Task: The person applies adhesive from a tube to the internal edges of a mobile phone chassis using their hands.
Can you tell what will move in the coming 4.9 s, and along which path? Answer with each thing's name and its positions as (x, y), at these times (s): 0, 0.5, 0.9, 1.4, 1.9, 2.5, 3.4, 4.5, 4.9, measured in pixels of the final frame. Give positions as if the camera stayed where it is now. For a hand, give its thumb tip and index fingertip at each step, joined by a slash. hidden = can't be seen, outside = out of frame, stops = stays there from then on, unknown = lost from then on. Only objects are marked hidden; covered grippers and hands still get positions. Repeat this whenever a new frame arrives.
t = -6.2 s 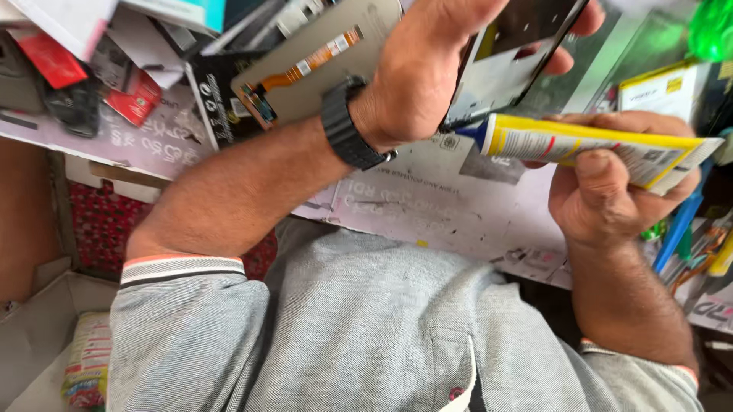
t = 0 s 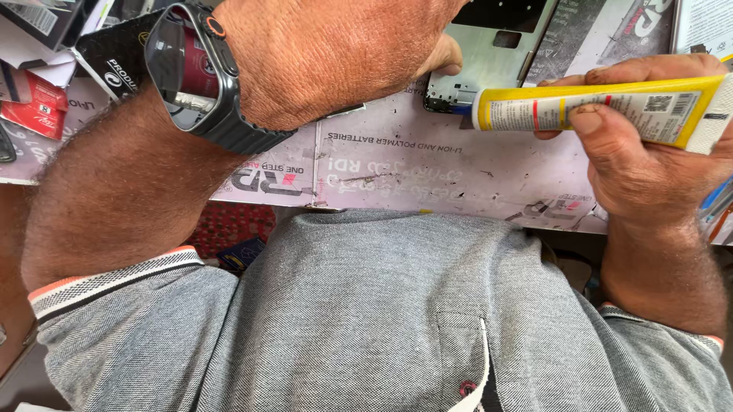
yellow adhesive tube: (596, 108) (593, 108) (593, 108) (610, 115) (606, 115) (604, 116) (596, 88) (601, 85) (609, 97)
mobile phone chassis: hidden (493, 35) (496, 36) (488, 39) (499, 38) (495, 39) (485, 49) (493, 35) (502, 15)
right hand: (589, 106)/(622, 87) (588, 101)/(612, 82) (577, 102)/(611, 86) (602, 114)/(621, 102) (595, 113)/(621, 92) (592, 113)/(619, 95) (589, 87)/(602, 79) (598, 90)/(620, 72) (621, 100)/(635, 82)

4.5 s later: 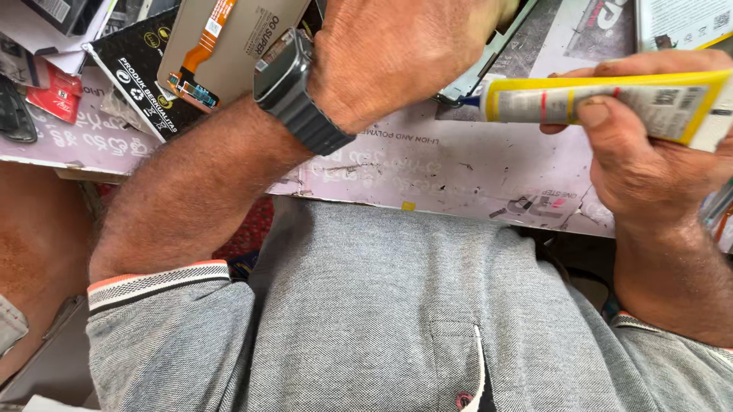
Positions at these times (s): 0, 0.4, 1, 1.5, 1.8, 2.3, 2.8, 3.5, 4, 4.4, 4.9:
yellow adhesive tube: (601, 100) (609, 112) (625, 94) (636, 89) (621, 93) (622, 92) (634, 94) (606, 93) (617, 91) (629, 87) (625, 88)
mobile phone chassis: (493, 48) (499, 31) outside outside outside outside outside outside outside outside outside
right hand: (598, 104)/(621, 86) (622, 115)/(636, 96) (617, 97)/(642, 82) (627, 94)/(655, 78) (612, 90)/(636, 77) (613, 95)/(648, 77) (627, 96)/(666, 79) (593, 86)/(621, 71) (604, 91)/(641, 71) (623, 93)/(674, 67) (618, 95)/(650, 68)

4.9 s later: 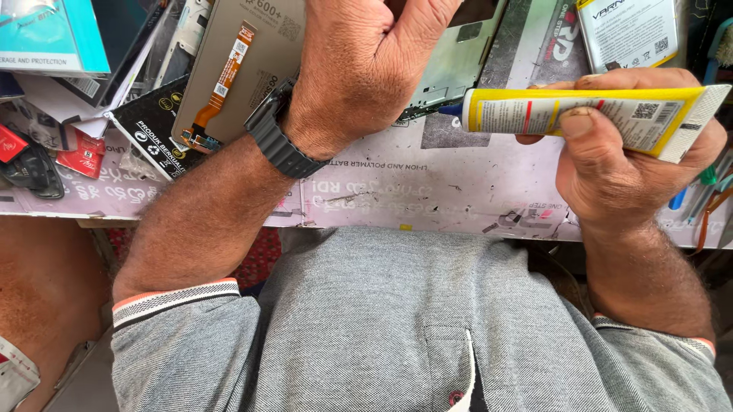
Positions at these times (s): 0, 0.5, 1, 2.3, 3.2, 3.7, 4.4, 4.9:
yellow adhesive tube: (584, 113) (601, 110) (582, 116) (599, 114) (596, 115) (567, 115) (589, 110) (605, 109)
left hand: outside/(434, 24) outside/(434, 27) outside/(434, 21) outside/(432, 25) outside/(430, 26) outside/(436, 24) outside/(440, 9) outside/(432, 11)
right hand: (579, 121)/(605, 95) (590, 117)/(621, 91) (573, 117)/(598, 98) (593, 120)/(623, 97) (590, 118)/(612, 95) (554, 119)/(613, 100) (579, 119)/(605, 95) (596, 114)/(617, 94)

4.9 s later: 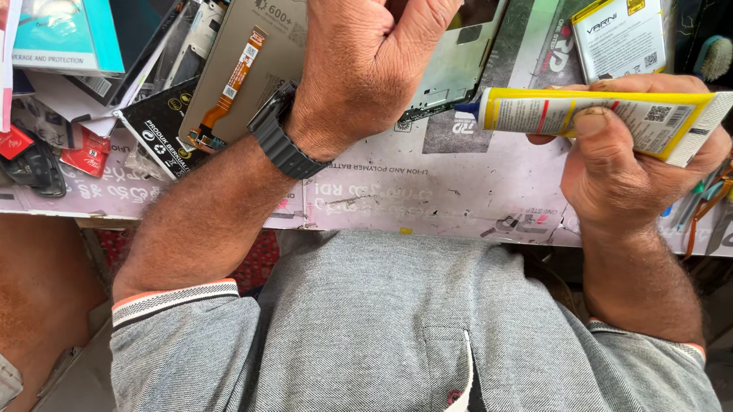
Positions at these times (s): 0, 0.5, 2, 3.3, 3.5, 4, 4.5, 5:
yellow adhesive tube: (600, 114) (604, 116) (615, 109) (615, 109) (610, 110) (610, 105) (607, 101) (579, 118)
mobile phone chassis: (458, 44) (458, 42) (454, 42) (455, 43) (454, 44) (453, 36) (450, 41) (441, 62)
left hand: outside/(435, 19) outside/(434, 25) outside/(436, 20) outside/(439, 21) outside/(446, 9) outside outside outside/(407, 43)
right hand: (592, 120)/(612, 101) (599, 120)/(614, 97) (604, 116)/(632, 93) (605, 112)/(665, 93) (601, 118)/(667, 103) (607, 104)/(625, 94) (597, 106)/(641, 93) (563, 113)/(599, 96)

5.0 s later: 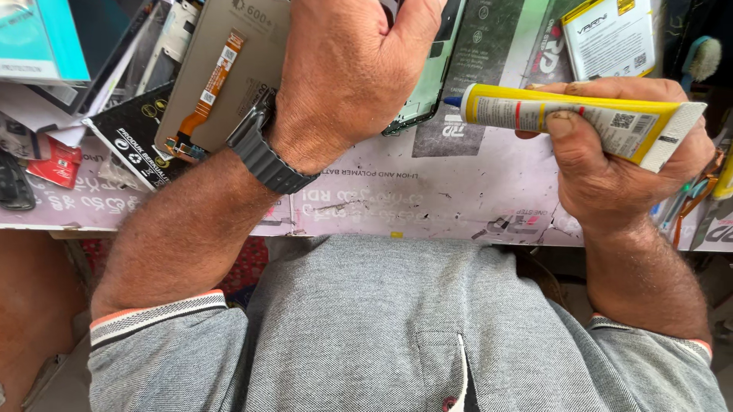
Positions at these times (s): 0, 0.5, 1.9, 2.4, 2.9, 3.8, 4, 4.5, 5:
yellow adhesive tube: (573, 117) (554, 117) (556, 98) (562, 94) (554, 99) (565, 88) (562, 90) (578, 72) (572, 78)
mobile phone chassis: (433, 59) (424, 94) (427, 77) (431, 69) (428, 73) (433, 63) (435, 63) (438, 53) (440, 50)
left hand: outside/(398, 39) (430, 3)/(414, 36) outside/(409, 30) outside/(411, 25) (426, 5)/(411, 12) (425, 3)/(411, 13) (425, 3)/(412, 12) (421, 7)/(403, 10) (427, 5)/(400, 14)
right hand: (556, 112)/(592, 95) (538, 111)/(573, 96) (542, 105)/(561, 84) (548, 101)/(568, 79) (543, 103)/(563, 81) (547, 93)/(578, 71) (544, 92)/(571, 71) (557, 80)/(581, 57) (558, 83)/(576, 60)

